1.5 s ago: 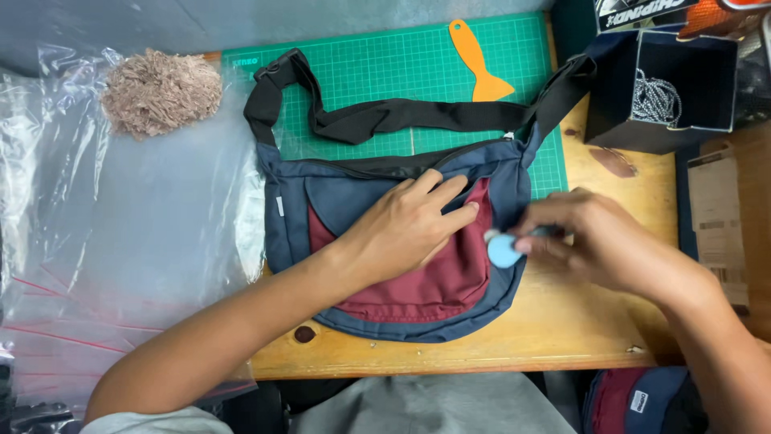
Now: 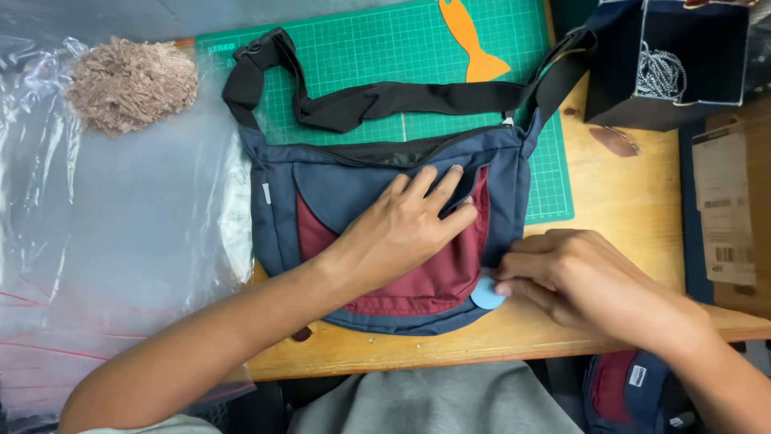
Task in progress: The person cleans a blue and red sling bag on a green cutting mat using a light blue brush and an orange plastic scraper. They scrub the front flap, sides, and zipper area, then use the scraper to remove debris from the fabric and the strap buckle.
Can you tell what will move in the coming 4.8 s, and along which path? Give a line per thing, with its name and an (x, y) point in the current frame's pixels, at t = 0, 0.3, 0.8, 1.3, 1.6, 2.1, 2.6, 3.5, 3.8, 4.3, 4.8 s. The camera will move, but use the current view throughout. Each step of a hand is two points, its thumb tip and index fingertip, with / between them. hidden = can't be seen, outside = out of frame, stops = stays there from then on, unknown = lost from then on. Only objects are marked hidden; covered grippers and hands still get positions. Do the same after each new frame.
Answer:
light blue brush: (493, 291) (498, 214) (491, 308) (514, 212) (529, 180) (554, 175) (526, 187) (513, 193) (519, 162) (504, 227) (514, 246)
blue and red sling bag: (388, 233) (387, 231) (389, 224) (385, 225) (385, 224) (384, 221) (382, 221) (375, 211) (374, 208) (373, 206) (377, 201)
left hand: (438, 210)/(453, 211) (447, 235)/(461, 207) (413, 232)/(462, 209) (460, 245)/(465, 205) (456, 250)/(466, 202) (446, 243)/(496, 206) (440, 248)/(478, 206) (444, 232)/(474, 190) (443, 226)/(472, 182) (441, 226)/(472, 183) (444, 215)/(482, 174)
right hand: (503, 276)/(513, 281) (502, 226)/(519, 231) (505, 301)/(505, 295) (552, 243)/(526, 230) (557, 201)/(540, 196) (587, 182)/(572, 174) (548, 194)/(541, 197) (533, 206)/(533, 213) (535, 186)/(531, 188) (529, 219)/(522, 217) (529, 252)/(518, 243)

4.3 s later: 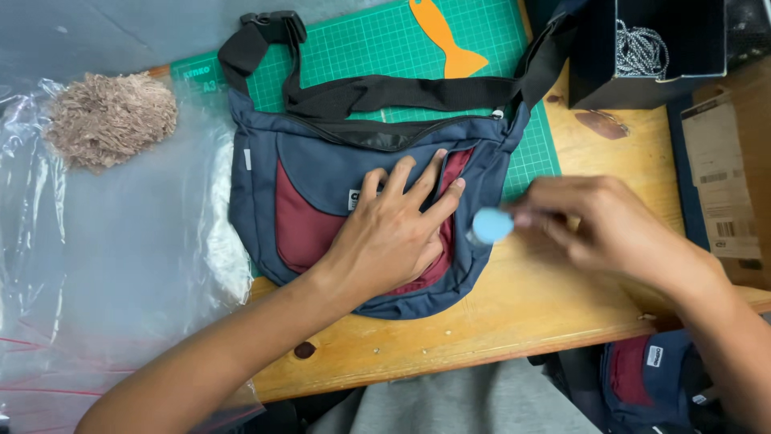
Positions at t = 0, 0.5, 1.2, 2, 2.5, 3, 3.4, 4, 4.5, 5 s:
light blue brush: (498, 224) (509, 243) (496, 202) (499, 150) (467, 186) (440, 223) (415, 250) (481, 198) (452, 207) (411, 220)
blue and red sling bag: (364, 215) (368, 209) (373, 206) (358, 171) (365, 171) (371, 170) (373, 166) (367, 174) stops
left hand: (435, 229)/(460, 183) (437, 218)/(470, 172) (448, 219)/(443, 182) (440, 175)/(427, 118) (440, 171)/(428, 112) (460, 169)/(432, 111) (462, 158)/(429, 99) (431, 218)/(406, 181) (413, 183)/(407, 177) (405, 174)/(405, 170)
right hand: (521, 214)/(514, 212) (524, 248)/(512, 239) (515, 209)/(497, 210) (518, 145)/(517, 146) (487, 183)/(479, 190) (462, 223)/(452, 230) (440, 241)/(425, 244) (503, 194)/(500, 201) (470, 202)/(464, 204) (440, 210)/(425, 214)

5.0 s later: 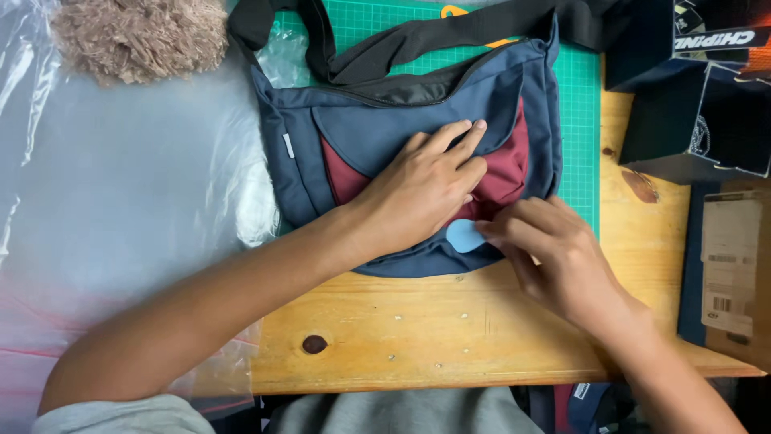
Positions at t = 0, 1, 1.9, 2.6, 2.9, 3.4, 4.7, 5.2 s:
light blue brush: (470, 235) (575, 194) (507, 229) (316, 183) (332, 119) (327, 181) (353, 254) (365, 239)
blue and red sling bag: (414, 174) (417, 172) (435, 179) (446, 175) (446, 183) (445, 181) (446, 174) (444, 174)
left hand: (465, 186)/(467, 181) (485, 191)/(485, 210) unknown
right hand: (504, 233)/(487, 232) (619, 194)/(600, 195) (540, 228)/(532, 231) (337, 171)/(326, 168) (359, 127)/(355, 129) (360, 173)/(344, 181) (404, 280)/(376, 265) (420, 273)/(378, 245)

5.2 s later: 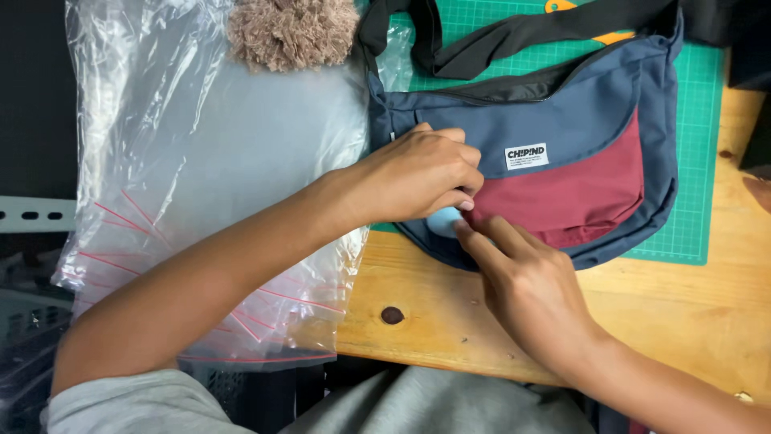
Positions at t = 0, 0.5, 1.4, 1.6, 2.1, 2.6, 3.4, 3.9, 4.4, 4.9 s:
light blue brush: (448, 223) (484, 256) (670, 230) (610, 238) (495, 235) (498, 241) (696, 222) (640, 194) (455, 205) (403, 107)
blue and red sling bag: (528, 170) (527, 171) (505, 170) (503, 167) (510, 167) (508, 168) (503, 167) (489, 164) (498, 163) (500, 162)
left hand: (470, 206)/(453, 203) (469, 208)/(451, 204) (482, 235)/(463, 212) (491, 242)/(469, 208) (492, 208)/(481, 211) (492, 209)/(479, 214) (493, 215)/(479, 219) (417, 212)/(427, 206) (402, 213)/(400, 204) (397, 247)/(406, 230)
right hand: (500, 262)/(461, 230) (532, 281)/(500, 259) (710, 252)/(687, 251) (641, 261)/(623, 258) (541, 249)/(515, 236) (541, 258)/(516, 238) (735, 241)/(709, 230) (676, 207)/(669, 210) (500, 202)/(467, 196) (431, 116)/(430, 126)

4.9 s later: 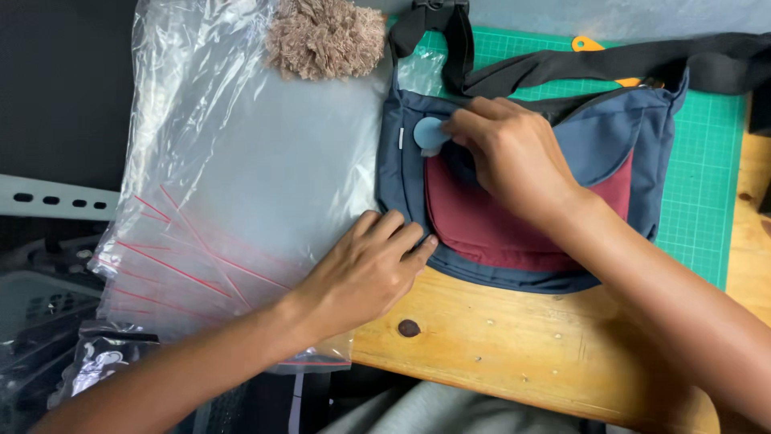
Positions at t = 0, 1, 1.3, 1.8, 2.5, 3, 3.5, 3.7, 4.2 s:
light blue brush: (434, 133) (553, 221) (479, 206) (514, 144) (599, 206) (613, 238) (638, 245) (609, 258) (467, 201)
left hand: (418, 265)/(428, 249) (431, 247)/(429, 239) (425, 246)/(429, 239) (450, 246)/(440, 237) (425, 236)/(479, 226) (414, 232)/(482, 227) (412, 232)/(484, 227) (421, 234)/(484, 229) (460, 236)/(480, 235)
right hand: (460, 142)/(458, 153) (589, 230)/(575, 225) (509, 220)/(506, 228) (551, 169)/(536, 163) (632, 218)/(622, 219) (645, 247)/(639, 249) (668, 249)/(657, 245) (644, 257)/(630, 255) (489, 219)/(488, 220)

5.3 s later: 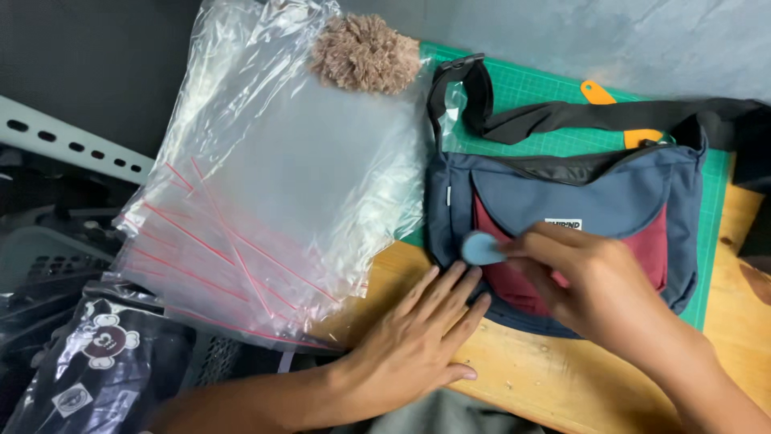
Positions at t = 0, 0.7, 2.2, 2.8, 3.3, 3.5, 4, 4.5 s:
light blue brush: (487, 250) (448, 216) (704, 290) (679, 241) (664, 230) (637, 261) (644, 311) (716, 280)
blue and red sling bag: (561, 241) (561, 247) (597, 263) (535, 238) (532, 231) (534, 231) (536, 232) (528, 226)
left hand: (478, 374)/(487, 296) (501, 344)/(480, 295) (552, 313)/(568, 290) (512, 293)/(576, 239) (487, 279)/(566, 239) (491, 280)/(566, 239) (500, 285)/(565, 239) (625, 266)/(595, 254)
right hand: (522, 262)/(507, 256) (482, 212)/(475, 217) (704, 319)/(706, 307) (702, 257)/(699, 244) (689, 249)/(675, 244) (676, 267)/(661, 262) (667, 322)/(658, 320) (728, 302)/(729, 288)

